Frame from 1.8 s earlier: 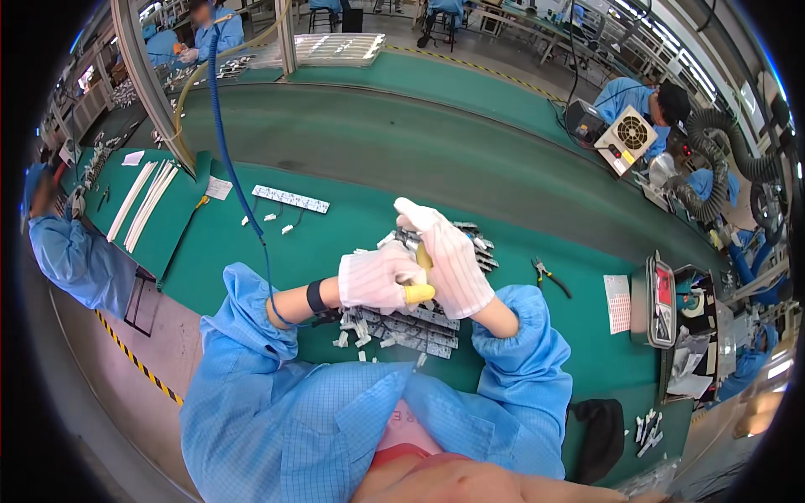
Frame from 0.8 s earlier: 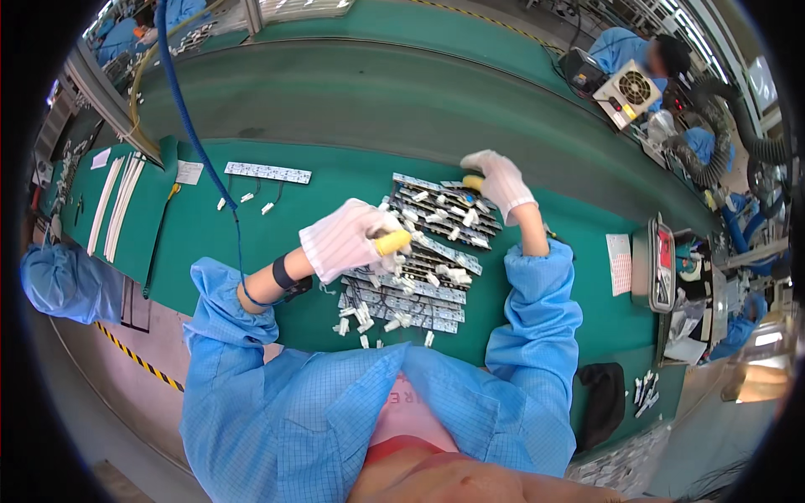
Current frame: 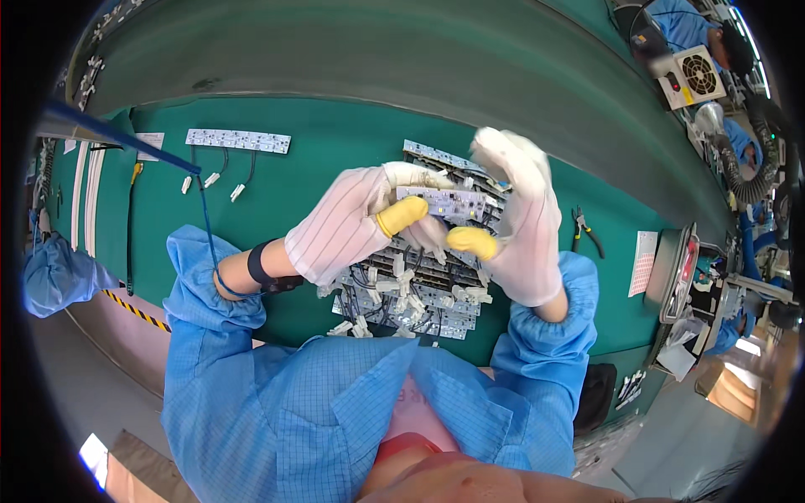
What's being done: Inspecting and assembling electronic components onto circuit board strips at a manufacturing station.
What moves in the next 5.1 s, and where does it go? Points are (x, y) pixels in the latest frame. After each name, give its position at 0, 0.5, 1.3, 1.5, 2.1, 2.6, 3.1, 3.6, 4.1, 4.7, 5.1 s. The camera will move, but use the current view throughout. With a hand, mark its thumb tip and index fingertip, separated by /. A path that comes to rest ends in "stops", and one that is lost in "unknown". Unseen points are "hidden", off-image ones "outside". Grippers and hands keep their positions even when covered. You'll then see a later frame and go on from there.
short white LED circuit board with wire connector: (443, 202) (448, 199) (452, 206) (446, 206) (446, 205) (436, 213) (408, 185) (250, 125) stops
short white LED circuit board with wire connector: hidden hidden hidden hidden hidden hidden hidden (512, 177) (479, 202) (471, 218) (458, 239)
left hand: (423, 207)/(438, 179) (412, 223)/(417, 162) (415, 241)/(422, 167) (415, 231)/(425, 178) (406, 221)/(422, 167) (367, 207)/(395, 187) (373, 168)/(400, 149) (215, 104)/(222, 81) (404, 218)/(431, 188) (412, 241)/(448, 169) (424, 258)/(444, 200)
right hand: (438, 227)/(480, 145) (454, 239)/(468, 173) (472, 232)/(482, 181) (466, 237)/(480, 177) (466, 240)/(480, 182) (510, 223)/(471, 218) (457, 233)/(463, 163) (528, 167)/(517, 156) (503, 211)/(484, 182) (489, 211)/(477, 184) (483, 229)/(469, 192)

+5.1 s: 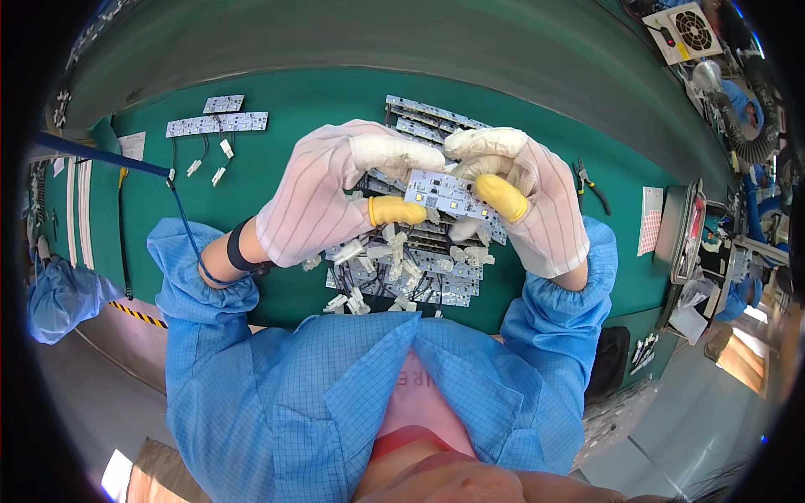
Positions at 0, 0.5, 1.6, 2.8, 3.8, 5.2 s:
short white LED circuit board with wire connector: (449, 195) (440, 164) (447, 166) (435, 169) (435, 185) (430, 193)
left hand: (415, 220)/(431, 154) (404, 204)/(416, 131) (405, 201)/(410, 129) (395, 208)/(396, 134) (387, 235)/(401, 149) (385, 257)/(390, 156)
right hand: (475, 180)/(457, 143) (472, 201)/(479, 130) (473, 199)/(484, 137) (466, 211)/(469, 146) (465, 236)/(475, 157) (459, 229)/(466, 158)

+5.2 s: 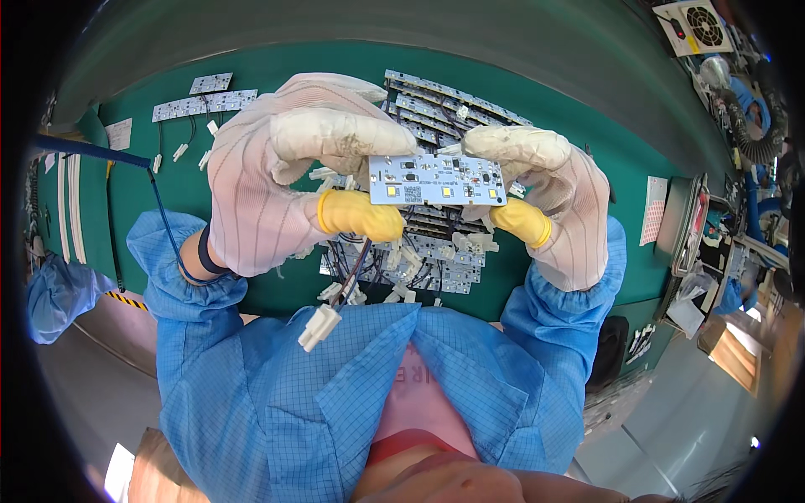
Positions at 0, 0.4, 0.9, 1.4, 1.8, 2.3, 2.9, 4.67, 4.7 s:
short white LED circuit board with wire connector: (436, 180) (447, 161) (436, 161) (427, 160) (364, 98) (252, 87) stops
long white LED circuit strip with three connectors: (458, 96) (458, 96) (458, 96) (458, 96) (458, 96) (454, 91) (393, 128) (452, 134) (457, 134)
left hand: (385, 253)/(391, 137) (403, 217)/(410, 119) (388, 219)/(395, 116) (348, 162)/(381, 133) (331, 101)/(343, 74) (237, 70)/(242, 41) (337, 157)/(355, 99) (279, 137)/(291, 56) (274, 133)/(287, 52)
right hand: (467, 219)/(477, 141) (479, 209)/(498, 130) (467, 214)/(486, 129) (483, 176)/(468, 185) (467, 193)/(458, 125) (518, 113)/(513, 101) (549, 134)/(530, 98) (599, 186)/(575, 134) (600, 189)/(576, 135)

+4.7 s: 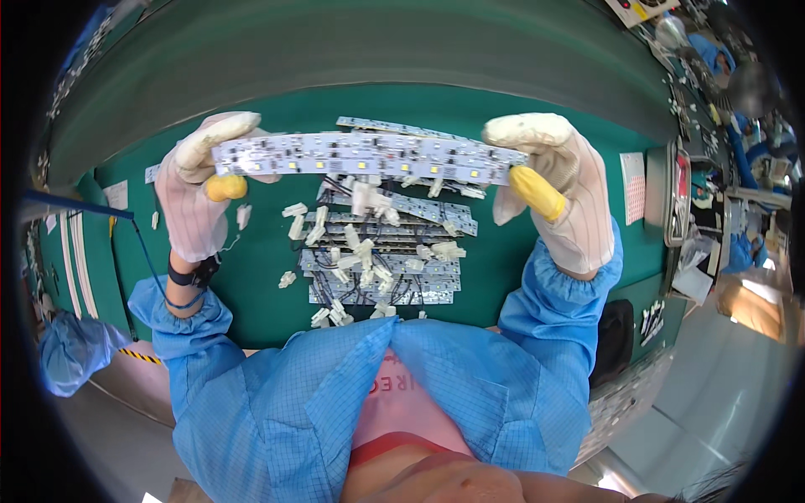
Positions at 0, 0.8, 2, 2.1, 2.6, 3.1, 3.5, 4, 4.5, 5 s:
long white LED circuit strip with three connectors: (369, 153) (363, 140) (357, 125) (366, 122) (363, 122) (287, 121) (216, 125) (172, 141) stops
long white LED circuit strip with three connectors: (410, 130) (410, 130) (410, 130) (410, 130) (410, 130) (410, 130) (430, 117) (382, 140) (407, 137) (403, 140)
left hand: (241, 180)/(245, 112) (256, 168)/(255, 111) (242, 157)/(277, 127) (257, 136)/(264, 127) (245, 124)/(261, 106) (212, 117)/(227, 101) (168, 129)/(161, 119) (290, 159)/(326, 132) (311, 190)/(307, 133) (303, 191)/(295, 130)
right hand: (520, 168)/(501, 127) (539, 155)/(493, 113) (495, 109)/(481, 97) (507, 117)/(487, 115) (526, 137)/(478, 132) (457, 163)/(455, 98) (486, 133)/(478, 127) (465, 154)/(472, 109) (497, 129)/(484, 102) (539, 136)/(496, 109)

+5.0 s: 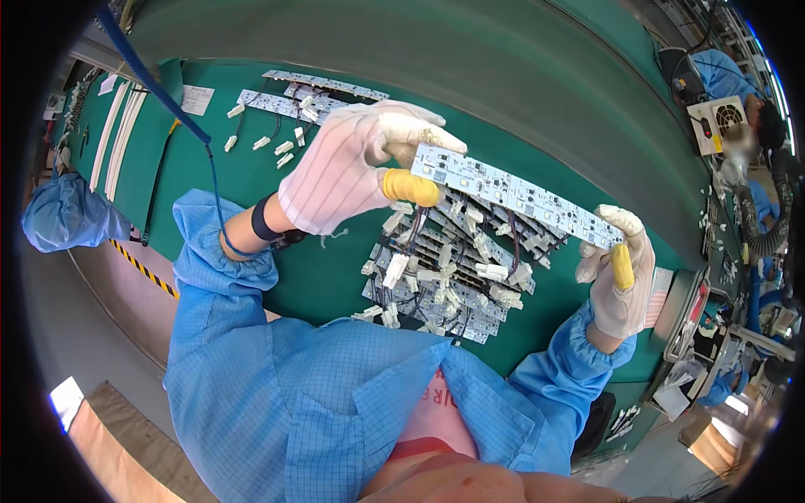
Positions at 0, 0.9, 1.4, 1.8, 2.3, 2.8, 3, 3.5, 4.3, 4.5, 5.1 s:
long white LED circuit strip with three connectors: (518, 195) (518, 202) (516, 191) (506, 184) (506, 177) (494, 168) (504, 171) (504, 185) (509, 170) (508, 174) (456, 136)
left hand: (434, 202)/(453, 146) (420, 168)/(433, 103) (417, 132)/(420, 97) (424, 180)/(444, 121) (426, 124)/(440, 85) (409, 152)/(421, 111) (420, 153)/(425, 102) (409, 109)/(420, 77) (395, 114)/(408, 99) (385, 115)/(418, 93) (371, 65)/(391, 66)
right hand: (633, 247)/(601, 206) (601, 272)/(601, 223) (607, 277)/(599, 217) (621, 248)/(595, 202) (601, 253)/(591, 214) (610, 232)/(591, 197) (605, 244)/(595, 202) (596, 286)/(576, 215) (608, 233)/(582, 212) (604, 239)/(578, 219) (574, 238)/(567, 190)

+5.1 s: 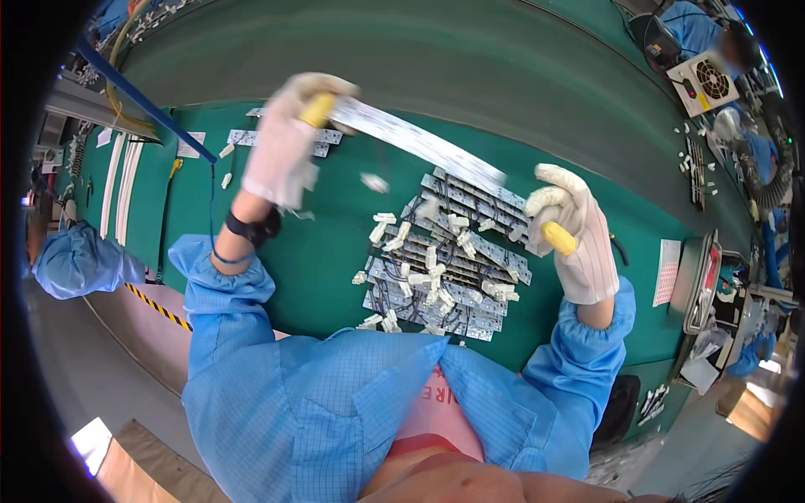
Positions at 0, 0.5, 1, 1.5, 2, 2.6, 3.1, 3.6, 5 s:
long white LED circuit strip with three connectors: (418, 142) (314, 121) (288, 145) stops
long white LED circuit strip with three connectors: (493, 190) (493, 190) (493, 190) (437, 257) (468, 271) (475, 282) (452, 284) (451, 278) (448, 252)
left hand: (328, 93)/(348, 89) (275, 124)/(296, 113) (331, 228)/(347, 201) (384, 258)/(417, 232) (404, 294)/(421, 259) (390, 327)/(389, 265) (350, 306)/(349, 235) (335, 245)/(335, 194) (354, 249)/(354, 196)
right hand: (547, 216)/(538, 171) (559, 215)/(563, 188) (551, 193)/(549, 189) (513, 291)/(534, 269) (558, 289)/(568, 251) (594, 312)/(583, 262) (574, 337)/(571, 271) (559, 356)/(551, 289) (560, 320)/(552, 258)

